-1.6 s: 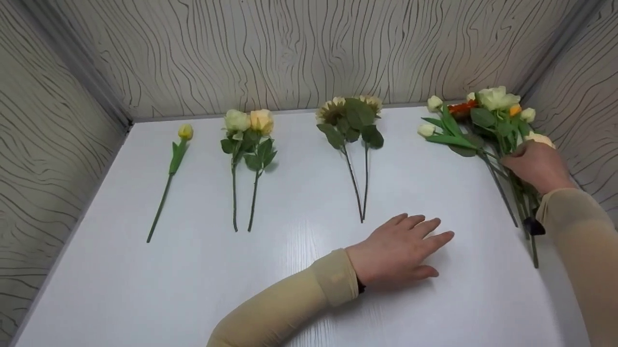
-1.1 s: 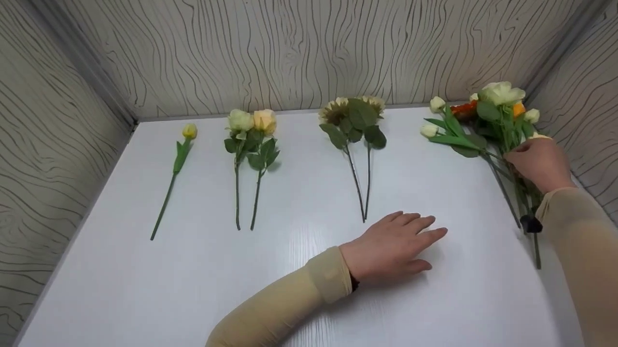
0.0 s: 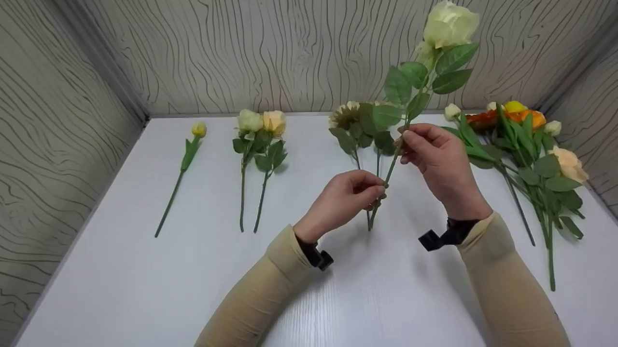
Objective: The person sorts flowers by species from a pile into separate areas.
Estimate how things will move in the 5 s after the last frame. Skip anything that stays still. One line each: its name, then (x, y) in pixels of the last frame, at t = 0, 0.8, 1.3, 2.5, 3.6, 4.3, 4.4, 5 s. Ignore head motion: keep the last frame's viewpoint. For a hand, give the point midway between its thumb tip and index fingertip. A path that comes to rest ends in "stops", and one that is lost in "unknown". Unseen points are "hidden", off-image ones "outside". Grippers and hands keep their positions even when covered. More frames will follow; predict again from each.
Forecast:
large white rose: (415, 104) (399, 114) (380, 123) (262, 153) stops
large peach rose: (553, 196) (553, 196) (553, 196) (553, 196) (552, 197) (565, 186) (547, 169) (393, 105)
left hand: (391, 199) (391, 205) (364, 198) (262, 200) (426, 242) (422, 242) (418, 236) (391, 200)
right hand: (410, 142) (399, 147) (384, 156) (380, 159) (553, 213) (556, 224) (535, 207) (396, 154)

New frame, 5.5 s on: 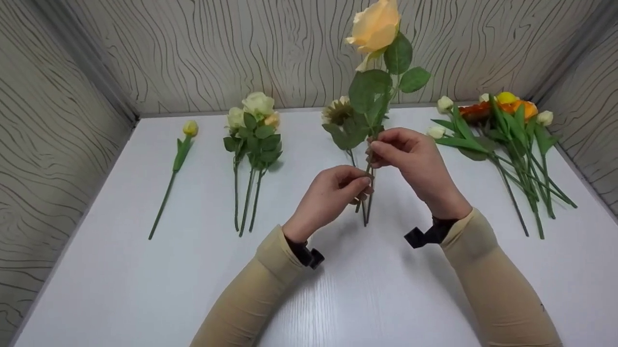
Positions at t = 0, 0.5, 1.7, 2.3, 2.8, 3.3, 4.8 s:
large peach rose: (375, 106) (390, 118) (236, 153) stops
white tulip: (480, 148) (480, 148) (480, 148) (480, 148) (480, 148) (485, 151) (432, 130)
left hand: (377, 191) (382, 200) (240, 205) (238, 197) (316, 180) (419, 229) (393, 198)
right hand: (381, 152) (391, 138) (361, 164) (360, 164) (389, 164) (513, 171) (462, 161)

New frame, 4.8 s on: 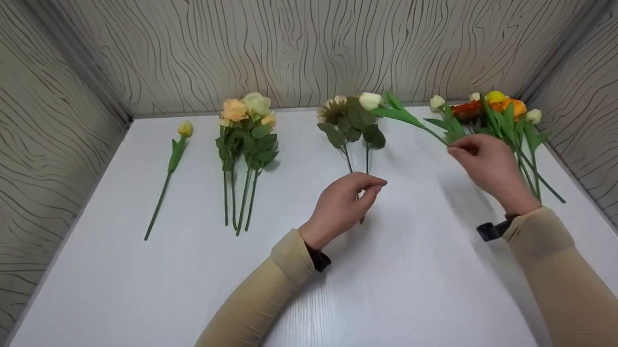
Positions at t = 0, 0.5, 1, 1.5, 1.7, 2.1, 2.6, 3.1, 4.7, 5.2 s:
white tulip: (425, 128) (333, 142) (321, 132) (333, 131) (336, 135) (275, 128) (177, 158) (180, 163) (179, 170) (179, 170)
left hand: (388, 195) (356, 166) (341, 156) (344, 159) (344, 161) (282, 152) (177, 171) (178, 184) (409, 230) (405, 231)
right hand: (454, 158) (362, 184) (350, 208) (348, 213) (347, 213) (350, 200) (352, 198) (352, 197) (539, 172) (541, 188)

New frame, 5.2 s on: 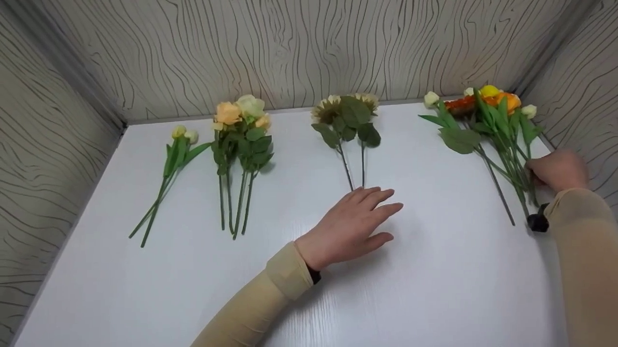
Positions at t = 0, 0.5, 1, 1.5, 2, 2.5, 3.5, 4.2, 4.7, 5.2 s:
white tulip: (529, 151) (475, 112) (340, 135) (324, 143) (326, 134) (238, 131) (155, 176) (163, 162) (153, 172) (153, 172)
left hand: (402, 229) (378, 193) (345, 164) (344, 166) (339, 164) (250, 155) (161, 192) (182, 164) (339, 187) (394, 222)
right hand: (538, 182) (479, 149) (362, 183) (344, 209) (339, 220) (343, 209) (344, 208) (345, 206) (391, 178) (518, 160)

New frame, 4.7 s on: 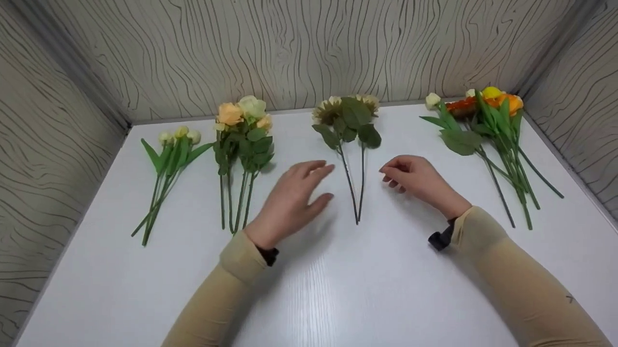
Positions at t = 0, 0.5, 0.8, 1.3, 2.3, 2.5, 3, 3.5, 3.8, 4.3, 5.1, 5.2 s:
bright yellow tulip: (513, 142) (513, 142) (510, 143) (507, 119) (311, 151) (308, 146) (299, 144) (168, 157) (162, 172) (166, 173) stops
left hand: (337, 187) (392, 223) (392, 229) (383, 211) (335, 169) (331, 166) (314, 163) (187, 171) (169, 186) (173, 183) (327, 187) (352, 206)
right hand: (390, 179) (518, 162) (528, 175) (515, 151) (343, 205) (341, 212) (342, 208) (348, 202) (347, 204) (348, 204) (450, 164) (473, 160)

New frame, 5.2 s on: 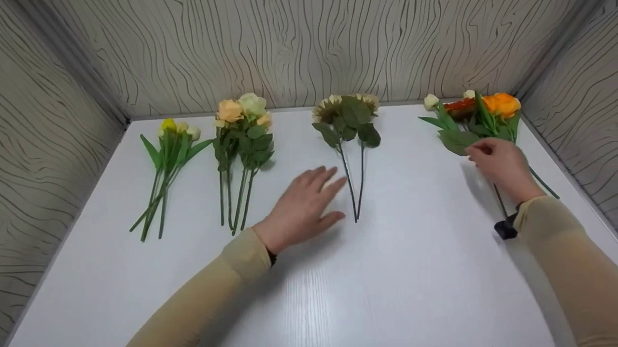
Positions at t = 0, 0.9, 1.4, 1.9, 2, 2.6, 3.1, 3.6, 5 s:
white tulip: (493, 131) (495, 133) (464, 125) (338, 142) (335, 143) (336, 141) (336, 138) (274, 119) hidden
left hand: (351, 203) (432, 244) (402, 195) (358, 159) (356, 160) (353, 162) (351, 158) (285, 140) unknown
right hand: (471, 160) (528, 175) (478, 166) (375, 192) (370, 195) (363, 206) (361, 209) (363, 204) (365, 202)

